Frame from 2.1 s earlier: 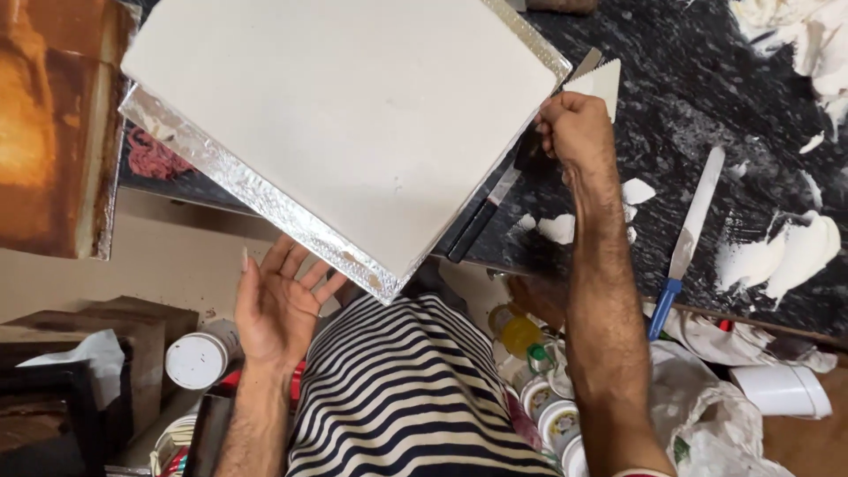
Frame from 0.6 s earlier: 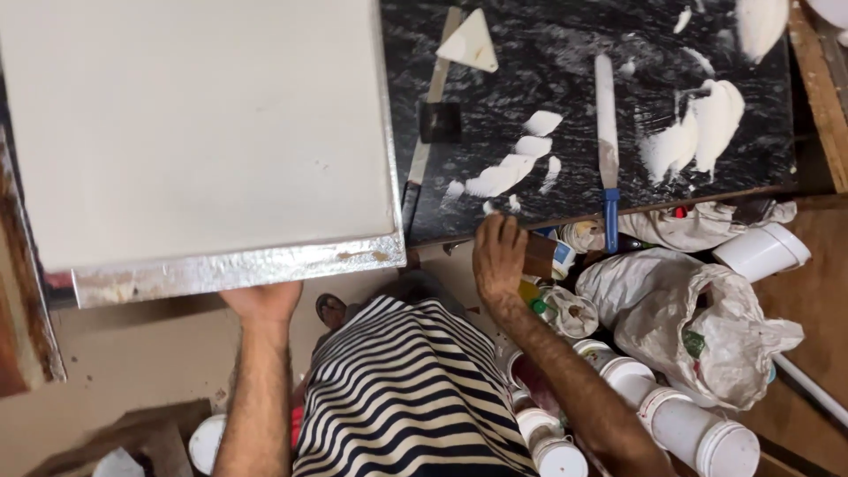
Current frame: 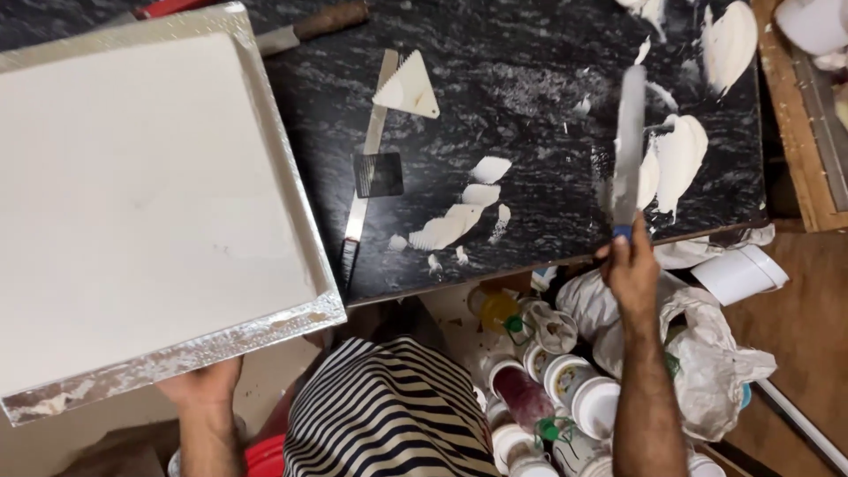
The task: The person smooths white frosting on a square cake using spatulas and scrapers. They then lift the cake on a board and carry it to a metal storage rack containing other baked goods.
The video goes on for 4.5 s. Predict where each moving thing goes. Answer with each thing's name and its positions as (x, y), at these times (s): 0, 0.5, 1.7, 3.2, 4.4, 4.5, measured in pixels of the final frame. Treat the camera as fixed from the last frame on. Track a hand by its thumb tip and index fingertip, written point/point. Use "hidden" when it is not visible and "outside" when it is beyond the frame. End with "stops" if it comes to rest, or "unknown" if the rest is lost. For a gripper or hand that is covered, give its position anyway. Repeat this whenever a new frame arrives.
blue-handled icing spatula: (627, 166) (480, 223) (618, 268) (606, 201) (615, 177) (615, 177)
left hand: (144, 329)/(186, 291) (159, 338)/(190, 312) (332, 374)/(356, 365) (287, 375)/(308, 360) (407, 380)/(405, 363) (394, 376)/(392, 361)
right hand: (618, 236)/(636, 211) (493, 295)/(506, 267) (634, 335)/(637, 312) (617, 247)/(605, 252) (558, 266)/(565, 245) (530, 283)/(539, 261)

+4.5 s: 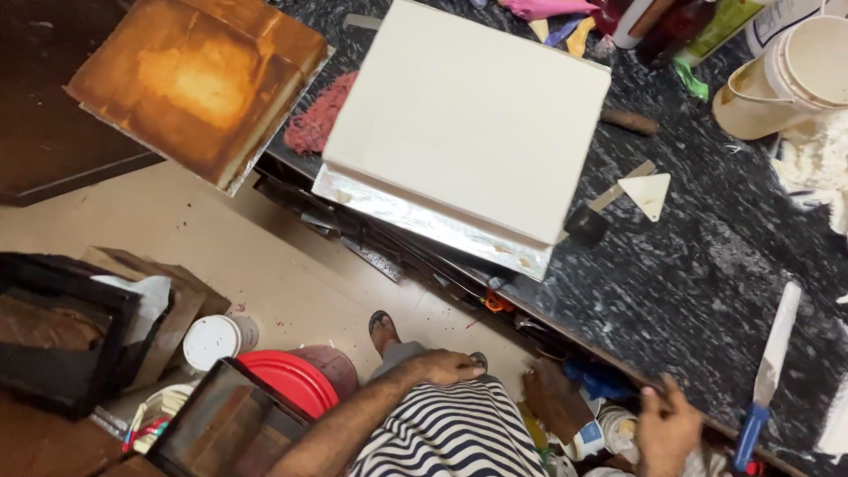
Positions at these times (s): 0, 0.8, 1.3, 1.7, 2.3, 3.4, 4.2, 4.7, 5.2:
white frosted cake on foil board: (464, 130) (464, 130) (464, 130) (464, 130) (456, 144) (455, 139) (449, 138) stops
black square comb scraper: (586, 227) (586, 227) (586, 227) (586, 227) (585, 235) (630, 155) (623, 168) (593, 195) (575, 219)
left hand: (481, 373)/(473, 368) (444, 335)/(447, 339) (424, 292)/(429, 283) (449, 270)/(452, 238) (445, 274)/(440, 254) (446, 274)/(442, 240) (448, 279)/(444, 242) (454, 283)/(451, 238) (460, 282)/(459, 240)
right hand: (646, 391)/(665, 380) (614, 294)/(631, 277) (643, 224)/(663, 207) (640, 219)/(659, 204) (570, 257)/(607, 220) (644, 162)/(647, 157) (629, 178)/(629, 173) (608, 202)/(608, 196) (589, 232)/(590, 227)

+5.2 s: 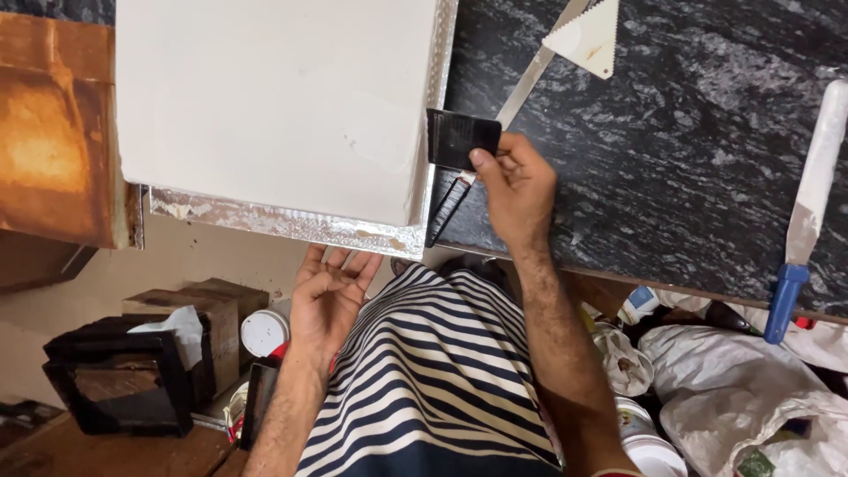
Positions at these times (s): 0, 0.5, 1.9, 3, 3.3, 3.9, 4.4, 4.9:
white frosted cake on foil board: (278, 95) (277, 92) (302, 73) (306, 76) (300, 74) (295, 79) stops
black square comb scraper: (464, 140) (473, 176) outside (459, 28) (472, 46) (436, 115) (441, 156) (434, 205)
left hand: (344, 281)/(337, 222) (345, 282)/(340, 226) (246, 245)/(330, 213) (253, 246)/(336, 217) (253, 243)/(337, 218) (258, 249)/(345, 219) (261, 249)/(345, 220) (269, 243)/(355, 218)
right hand: (483, 152)/(483, 145) (477, 196)/(478, 186) outside (473, 43)/(475, 27) (482, 59)/(483, 48) (447, 131)/(449, 120) (453, 172)/(455, 168) (442, 220)/(448, 223)

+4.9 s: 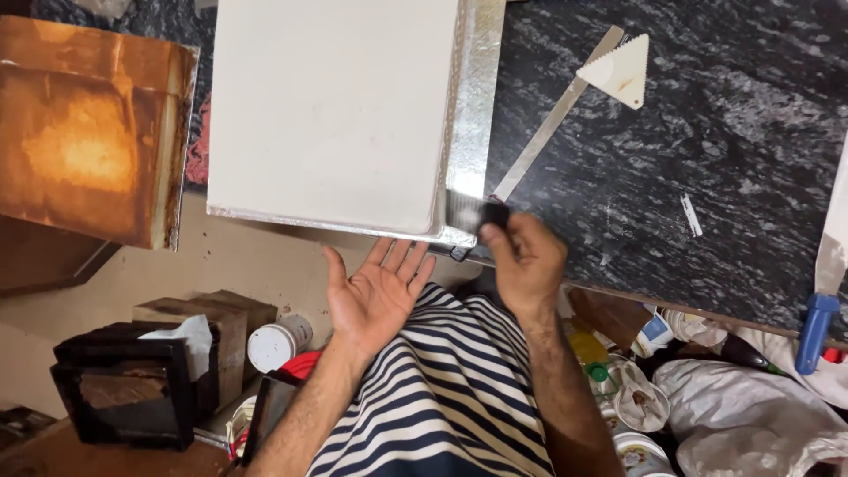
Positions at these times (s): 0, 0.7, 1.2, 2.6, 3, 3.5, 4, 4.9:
white frosted cake on foil board: (344, 99) (368, 80) (375, 81) (367, 81) (367, 80) (359, 79) (362, 91) (367, 90)
black square comb scraper: (478, 216) (586, 204) (592, 32) (550, 128) (549, 153) (529, 199) (632, 198) (571, 36)
left hand: (321, 244)/(401, 225) (251, 277)/(310, 233) (313, 242)/(383, 222) (317, 245)/(390, 226) (317, 245)/(392, 227) (320, 238)/(395, 225) (294, 243)/(375, 228) (255, 262)/(323, 232)
right hand: (489, 229)/(495, 232) (600, 205)/(607, 196) (608, 49)/(604, 44) (557, 143)/(557, 141) (550, 175)/(550, 173) (535, 217)/(541, 225) (640, 210)/(643, 197) (590, 45)/(592, 35)

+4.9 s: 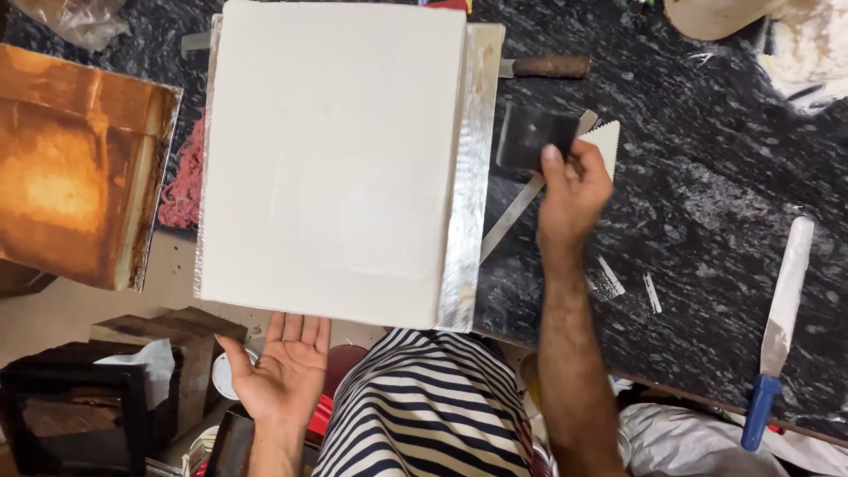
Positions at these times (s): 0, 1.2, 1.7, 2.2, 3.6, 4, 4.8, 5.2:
white frosted cake on foil board: (342, 162) (342, 173) (339, 175) (339, 179) (329, 186) (335, 167) (341, 167) (344, 164)
black square comb scraper: (537, 138) (500, 136) (507, 178) (492, 221) (527, 304) (551, 316) hidden hidden
white triangular scraper: (603, 143) (603, 143) (603, 143) (603, 143) (603, 143) (603, 143) (626, 154) (698, 319)
left hand: (214, 336)/(288, 296) (230, 342)/(310, 302) (233, 343)/(314, 305) (238, 341)/(319, 304) (241, 343)/(325, 308) (257, 341)/(331, 309) (229, 347)/(304, 308) (172, 297)/(246, 263)
right hand: (553, 149)/(556, 139) (513, 148)/(516, 142) (506, 196)/(508, 189) (494, 240)/(495, 235) (536, 321)/(538, 317) (541, 322)/(545, 305) (630, 177)/(641, 172) (698, 354)/(695, 338)

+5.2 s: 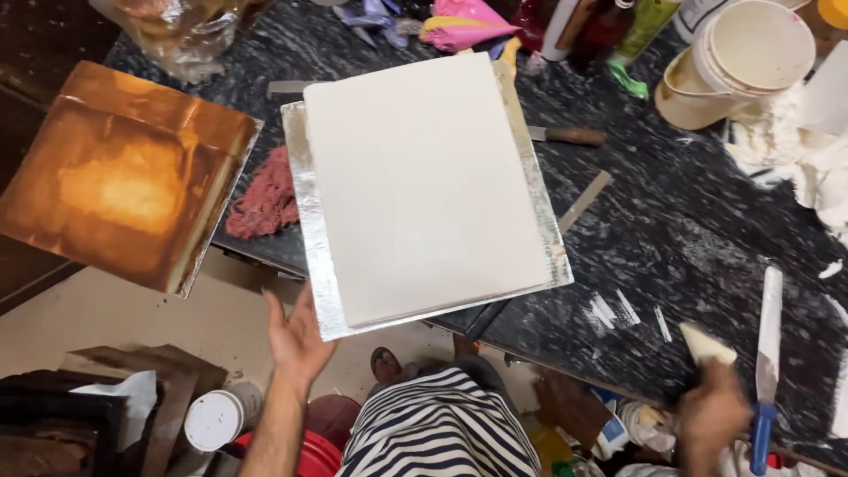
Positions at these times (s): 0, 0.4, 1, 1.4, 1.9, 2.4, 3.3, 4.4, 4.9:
white frosted cake on foil board: (424, 192) (418, 202) (431, 190) (423, 188) (424, 185) (408, 198) (415, 182) (429, 184) (407, 180)
white triangular scraper: (706, 347) (629, 356) (611, 152) stops
red cleaning rag: (264, 197) (264, 197) (264, 197) (264, 197) (264, 197) (264, 197) (264, 197) (310, 143) hidden
left hand: (263, 292)/(323, 272) (310, 247)/(338, 234) (320, 255)/(324, 249) (315, 251)/(321, 241) (306, 239)/(325, 225) (375, 298)/(385, 276) (374, 329)/(376, 302) (285, 149)/(280, 137) (246, 199)/(315, 192)
right hand: (711, 375)/(707, 361) (638, 393)/(644, 368) (657, 163)/(632, 166) (558, 181)/(539, 178) (568, 212)/(551, 202) (616, 283)/(603, 271) (508, 301)/(500, 277) (465, 291)/(468, 277) (448, 294)/(450, 268)

